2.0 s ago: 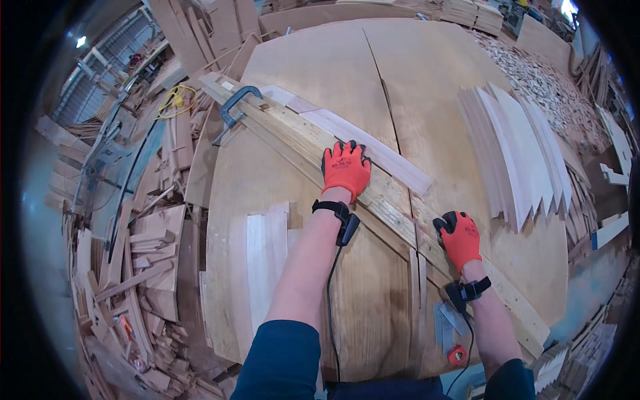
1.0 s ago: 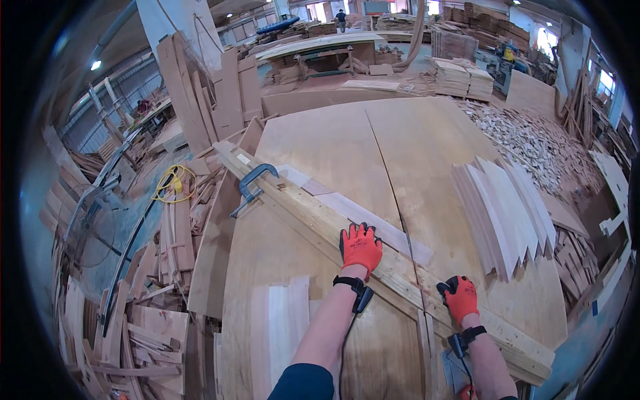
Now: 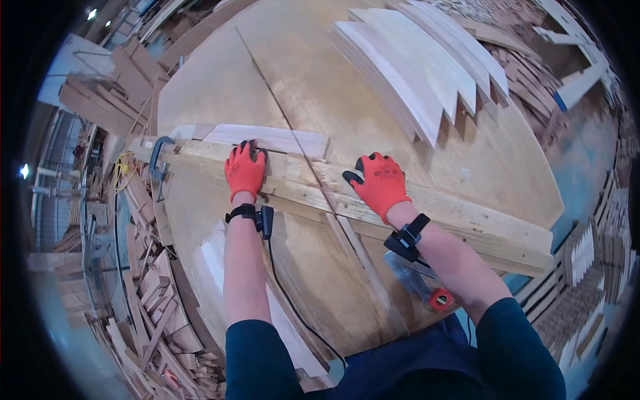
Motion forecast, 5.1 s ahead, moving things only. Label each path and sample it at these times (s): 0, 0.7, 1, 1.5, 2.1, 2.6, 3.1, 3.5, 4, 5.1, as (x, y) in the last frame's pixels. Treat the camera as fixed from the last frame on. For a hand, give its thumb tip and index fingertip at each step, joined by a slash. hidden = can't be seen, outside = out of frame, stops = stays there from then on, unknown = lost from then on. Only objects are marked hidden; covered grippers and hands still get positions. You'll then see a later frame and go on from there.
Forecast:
pale mitred wooden plank: (266, 138) (257, 167) (257, 167) (257, 167) (257, 167) (255, 164) (262, 156) (273, 158) (447, 49) (450, 46)
plywood saw sled with diagonal fence: (298, 180) (287, 211) (287, 211) (287, 211) (293, 203) (286, 199) (283, 205) (297, 215) stops
left hand: (263, 153)/(250, 142) (364, 262)/(349, 229) (395, 285)/(372, 250) (302, 233)/(279, 212) (278, 202)/(266, 192) (282, 198)/(269, 188) (282, 200)/(270, 189) (283, 200)/(268, 190) (251, 292)/(221, 289) (232, 310)/(214, 309)
right hand: (351, 177)/(365, 169) (305, 158)/(314, 147) (310, 171)/(320, 149) (336, 178)/(339, 157) (328, 168)/(337, 153) (295, 159)/(297, 132) (308, 171)/(304, 145) (318, 178)/(313, 147) (474, 95)/(478, 72) (380, 240)/(369, 218)

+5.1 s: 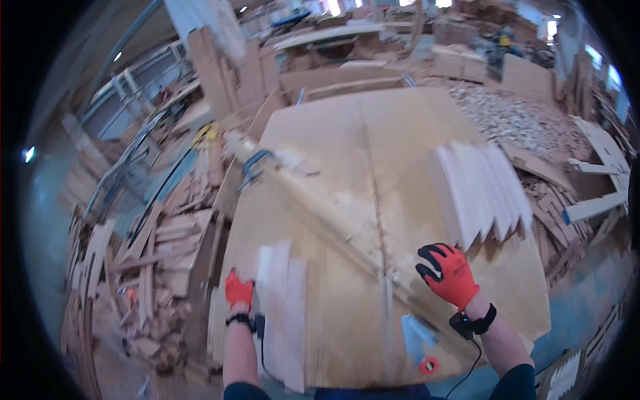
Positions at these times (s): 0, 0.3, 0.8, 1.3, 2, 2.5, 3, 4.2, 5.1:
pinkish wooden plank: (241, 295) (243, 245) (396, 214) (405, 229) (407, 228) (399, 204) (398, 164) (403, 157) (437, 193)
plywood saw sled with diagonal fence: (360, 245) (360, 245) (360, 245) (360, 245) (360, 245) (365, 214) (367, 167) (374, 160) (391, 210)
left hand: (251, 280)/(236, 269) (254, 240)/(244, 234) (370, 233)/(357, 219) (358, 237)/(347, 220) (358, 236)/(347, 219) (355, 211)/(346, 196) (362, 169)/(353, 158) (368, 167)/(358, 156) (381, 213)/(368, 199)
right hand: (422, 270)/(423, 253) (377, 281)/(379, 264) (416, 246)/(429, 214) (433, 253)/(437, 234) (435, 258)/(441, 240) (427, 234)/(432, 218) (423, 186)/(428, 175) (425, 182)/(430, 172) (442, 223)/(448, 210)

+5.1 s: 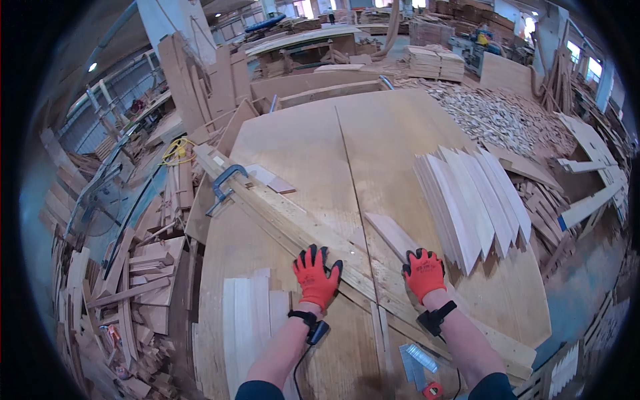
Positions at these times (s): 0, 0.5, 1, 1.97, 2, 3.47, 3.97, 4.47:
pinkish wooden plank: (402, 245) (415, 274) (416, 287) (348, 247) (346, 247) (337, 227) (346, 234) (338, 240)
plywood saw sled with diagonal fence: (348, 268) (353, 296) (353, 296) (353, 296) (353, 296) (350, 277) (353, 289) (348, 296)
left hand: (338, 265)/(324, 248) (374, 265)/(357, 250) (415, 330)/(431, 305) (341, 269)/(332, 251) (341, 269)/(332, 251) (330, 239)/(324, 225) (340, 244)/(335, 230) (338, 254)/(335, 240)
right hand: (408, 271)/(414, 256) (440, 327)/(457, 304) (444, 343)/(464, 317) (405, 285)/(401, 266) (403, 283)/(398, 265) (403, 282)/(403, 269) (410, 288)/(409, 280) (410, 297)/(409, 290)

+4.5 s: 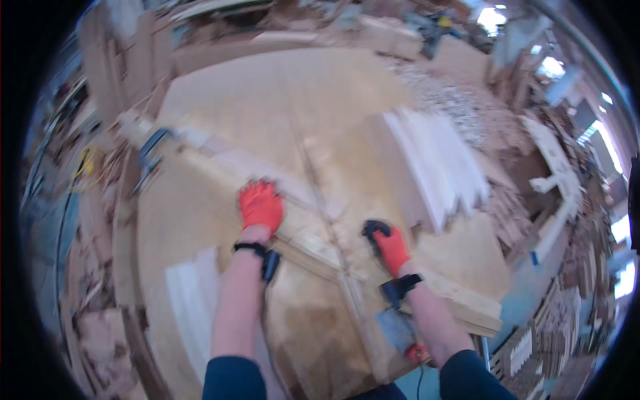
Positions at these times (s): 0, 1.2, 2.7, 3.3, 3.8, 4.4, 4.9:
pinkish wooden plank: (277, 180) (280, 188) (294, 245) (317, 249) (472, 210) (497, 208) (508, 215)
plywood saw sled with diagonal fence: (305, 232) (310, 234) (347, 340) (368, 343) stops
left hand: (279, 196)/(273, 182) (277, 203)/(266, 189) (311, 273)/(291, 259) (309, 275)/(290, 260) (232, 366)/(195, 347) (250, 393)/(201, 382) (240, 390)/(206, 382)
right hand: (373, 230)/(369, 224) (369, 241)/(366, 233) (340, 275)/(344, 251) (353, 288)/(356, 260) (483, 248)/(498, 218) (503, 241)/(509, 227) (464, 347)/(465, 328)

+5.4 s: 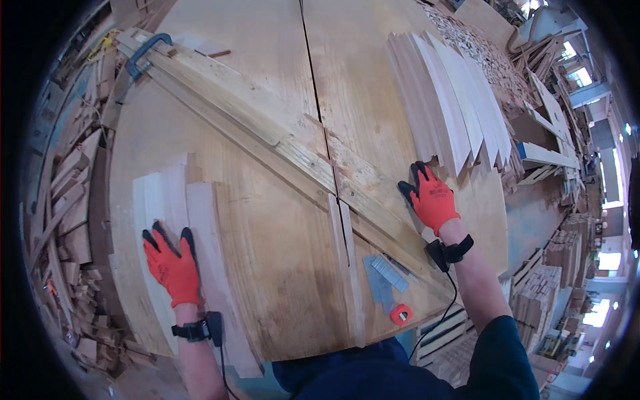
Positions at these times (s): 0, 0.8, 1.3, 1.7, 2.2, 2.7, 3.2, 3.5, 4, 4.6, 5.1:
left hand: (181, 236)/(152, 224) (174, 248)/(153, 229) (176, 247)/(156, 227) unknown
right hand: (410, 193)/(418, 170) (420, 199)/(431, 168) (422, 196)/(437, 165) (422, 196)/(440, 163) (428, 198)/(447, 163) (432, 198)/(452, 165) (433, 198)/(451, 163) (436, 198)/(455, 164) (428, 221)/(435, 194) (416, 237)/(421, 221) (412, 253)/(420, 237)

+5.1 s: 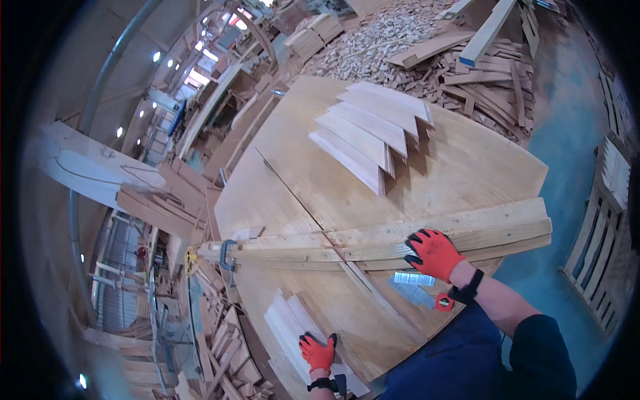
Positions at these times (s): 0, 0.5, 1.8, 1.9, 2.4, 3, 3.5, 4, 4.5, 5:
left hand: (333, 338)/(304, 336) (336, 334)/(311, 332) (361, 200)/(345, 195) (364, 206)/(348, 201) (395, 244)/(379, 227) (395, 244)/(379, 225) (394, 243)/(379, 224) (395, 237)/(380, 221) stops
right hand: (410, 261)/(412, 246) (481, 198)/(482, 184) (434, 133)/(434, 133) (436, 124)/(432, 126) (423, 127)/(420, 129) (423, 124)/(418, 120) (425, 128)/(415, 120) (421, 130)/(413, 120) (423, 127)/(410, 115) (423, 126)/(411, 112)

